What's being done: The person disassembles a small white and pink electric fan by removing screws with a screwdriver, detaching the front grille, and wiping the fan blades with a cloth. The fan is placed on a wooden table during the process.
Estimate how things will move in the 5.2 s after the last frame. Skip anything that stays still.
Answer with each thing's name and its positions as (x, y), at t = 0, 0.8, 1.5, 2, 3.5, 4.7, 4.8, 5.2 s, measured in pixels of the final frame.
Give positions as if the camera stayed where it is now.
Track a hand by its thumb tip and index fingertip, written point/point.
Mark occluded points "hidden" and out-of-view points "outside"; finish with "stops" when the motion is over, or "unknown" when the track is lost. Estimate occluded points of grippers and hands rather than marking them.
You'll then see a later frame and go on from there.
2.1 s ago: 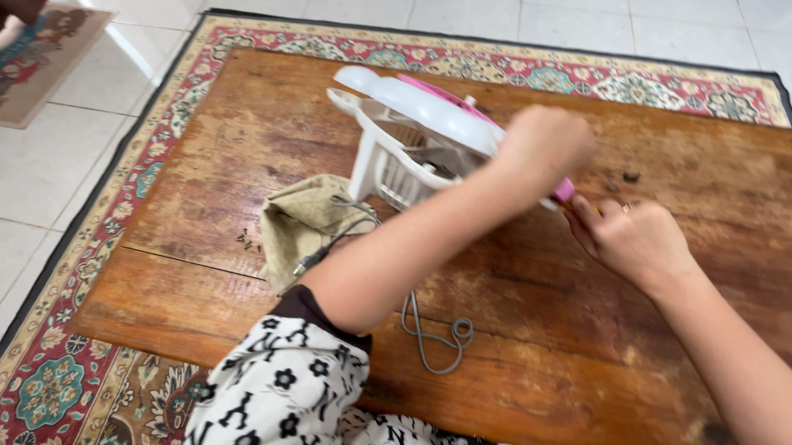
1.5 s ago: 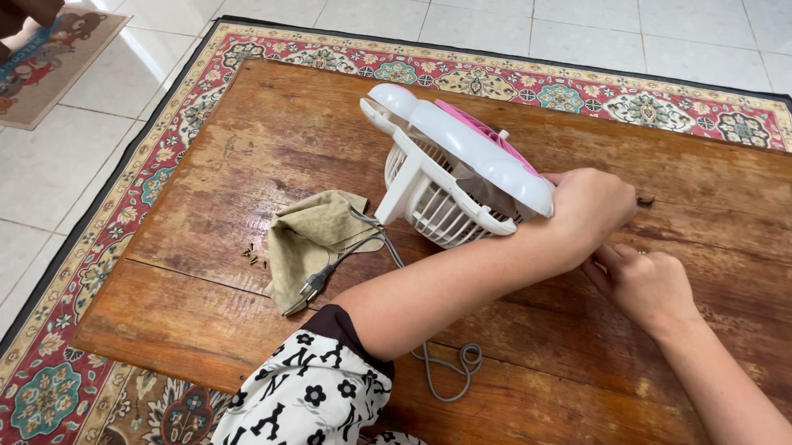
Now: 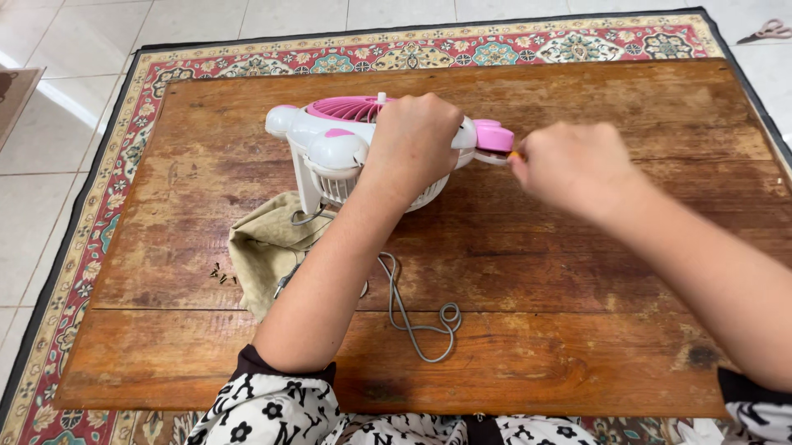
white and pink electric fan: (369, 148) (367, 158) (360, 174) (369, 190) (405, 189) (390, 149) (390, 147) (387, 139)
orange screwdriver with blue cap: (515, 156) (524, 159) (526, 169) (509, 218) hidden (483, 40) (479, 35) outside
left hand: (445, 145)/(442, 135) (458, 154)/(450, 144) (450, 169)/(441, 163) (431, 223)/(432, 193) (389, 141)/(401, 115) (390, 65)/(385, 62) (389, 60)/(383, 60) (376, 49)/(380, 48)
right hand: (517, 162)/(545, 176) (520, 161)/(532, 162) (516, 174)/(537, 177) (503, 219)/(524, 224) (519, 119)/(558, 118) (467, 31)/(482, 23) (468, 30)/(483, 21) (466, 16)/outside

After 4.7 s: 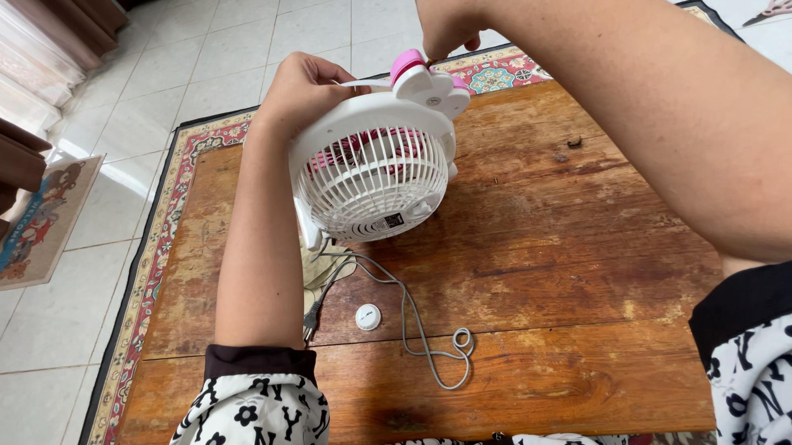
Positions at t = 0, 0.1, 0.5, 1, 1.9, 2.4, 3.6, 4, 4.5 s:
white and pink electric fan: (374, 167) (374, 165) (372, 158) (365, 146) (355, 144) (350, 145) (351, 135) (356, 141) (361, 145)
orange screwdriver with blue cap: (432, 61) (428, 57) (424, 20) outside outside outside outside outside outside
left hand: (361, 94)/(358, 92) (360, 90)/(357, 91) (349, 83)/(353, 81) (345, 77)/(346, 78) (319, 62)/(326, 62) (311, 63)/(320, 63) (330, 62)/(337, 65) (327, 67)/(335, 69) (331, 70)/(341, 65)
right hand: (424, 54)/(437, 45) (425, 54)/(438, 43) (421, 42)/(427, 27) (420, 77)/(429, 69) (517, 61)/(520, 53) (442, 93)/(446, 86) (407, 60)/(414, 52) (409, 68)/(416, 64) outside

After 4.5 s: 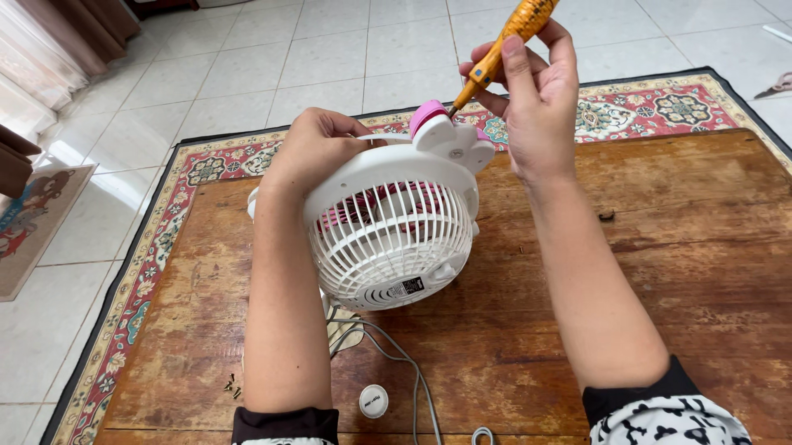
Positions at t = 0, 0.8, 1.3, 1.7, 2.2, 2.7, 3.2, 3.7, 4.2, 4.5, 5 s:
white and pink electric fan: (387, 226) (390, 228) (385, 232) (385, 221) (381, 218) (382, 215) (378, 250) (391, 286) (393, 295) (404, 283) (417, 289)
orange screwdriver with blue cap: (501, 52) (529, 219) (477, 250) (486, 221) (529, 220) (497, 197) (425, 238) (447, 274) (458, 298) (461, 279) (630, 319)
left hand: (364, 149)/(375, 144) (363, 146)/(369, 143) (364, 150)/(374, 147) (362, 135)/(365, 132) (355, 132)/(358, 134) (356, 133)/(360, 134) (374, 175)/(376, 164) (400, 229)/(410, 198) (375, 250)/(407, 224) (429, 302)/(382, 207) (440, 274)/(404, 228)
right hand: (513, 48)/(523, 25) (501, 214)/(552, 218) (455, 265)/(474, 268) (474, 241)/(482, 228) (494, 217)/(538, 211) (469, 201)/(503, 194) (401, 241)/(396, 186) (426, 268)/(420, 225) (455, 280)/(431, 241) (457, 269)/(435, 233) (508, 227)/(584, 208)

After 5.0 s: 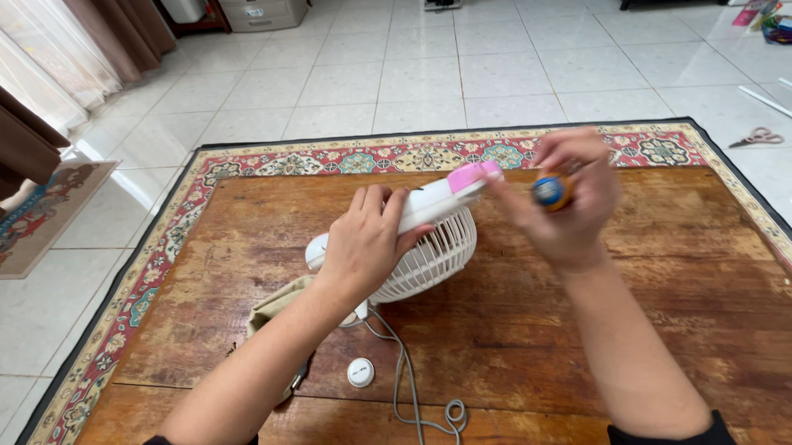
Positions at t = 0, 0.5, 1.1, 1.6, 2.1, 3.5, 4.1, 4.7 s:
white and pink electric fan: (411, 241) (427, 233) (447, 307) (451, 317) (454, 316) (435, 300) (431, 295) (431, 274)
orange screwdriver with blue cap: (551, 190) (661, 223) (624, 227) (602, 243) (589, 248) (473, 183) (470, 181) (531, 238)
left hand: (431, 229)/(403, 190) (386, 169)/(366, 163) (404, 226)/(399, 243) (412, 231)/(401, 241) (416, 229)/(405, 238) (410, 223)/(401, 239) (419, 219)/(407, 239) (393, 188)/(392, 170)
right hand: (486, 179)/(542, 163) (694, 163)/(664, 178) (734, 244)/(655, 219) (680, 269)/(624, 232) (663, 274)/(612, 237) (474, 168)/(456, 163) (474, 137)/(466, 155) (552, 206)/(541, 220)

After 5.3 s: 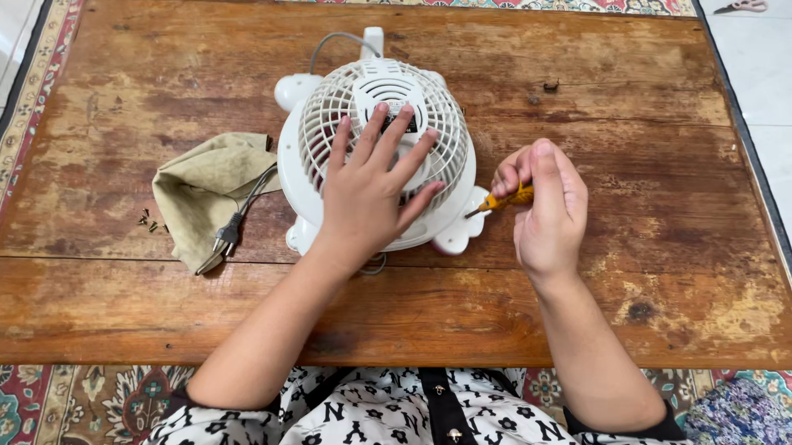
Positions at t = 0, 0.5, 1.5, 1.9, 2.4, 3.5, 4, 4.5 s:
orange screwdriver with blue cap: (507, 198) (466, 224) (480, 217) (491, 217) (487, 222) (483, 195) (497, 194) (503, 222)
left hand: (438, 183)/(430, 135) (421, 193)/(420, 159) stops
right hand: (549, 147)/(526, 179) (505, 165)/(492, 207) (510, 169)/(513, 217) (542, 177)/(506, 215) (520, 196)/(500, 217) (507, 143)/(496, 173) (537, 130)/(496, 180) (553, 203)/(520, 239)

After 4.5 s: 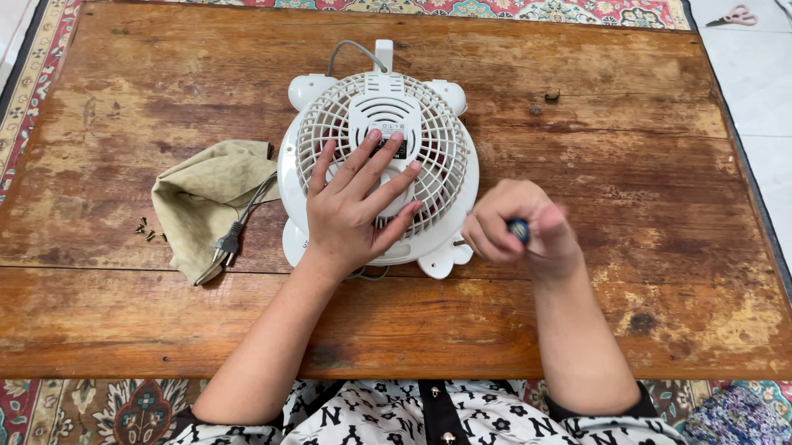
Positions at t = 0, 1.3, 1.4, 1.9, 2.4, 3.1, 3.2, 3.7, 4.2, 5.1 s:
white and pink electric fan: (379, 167) (370, 155) (372, 157) (371, 149) stops
orange screwdriver with blue cap: (507, 232) (485, 204) (482, 211) (474, 212) (463, 208) (470, 196) (458, 212) (461, 207) (463, 207) (445, 217)
left hand: (417, 199)/(418, 168) (461, 236)/(459, 216) (464, 236)/(461, 214) (460, 229)/(447, 216) (451, 230)/(450, 215) (456, 230)/(455, 208) (453, 233)/(455, 213) (450, 234)/(451, 216) (446, 232)/(447, 216) (436, 247)/(438, 220)
right hand: (559, 213)/(524, 249) (470, 220)/(501, 206) (464, 234)/(486, 206) (468, 240)/(472, 174) (480, 234)/(484, 187) (517, 185)/(465, 167) (521, 198)/(453, 198) (511, 204)/(450, 194) (495, 225)/(473, 204) (464, 237)/(424, 216)

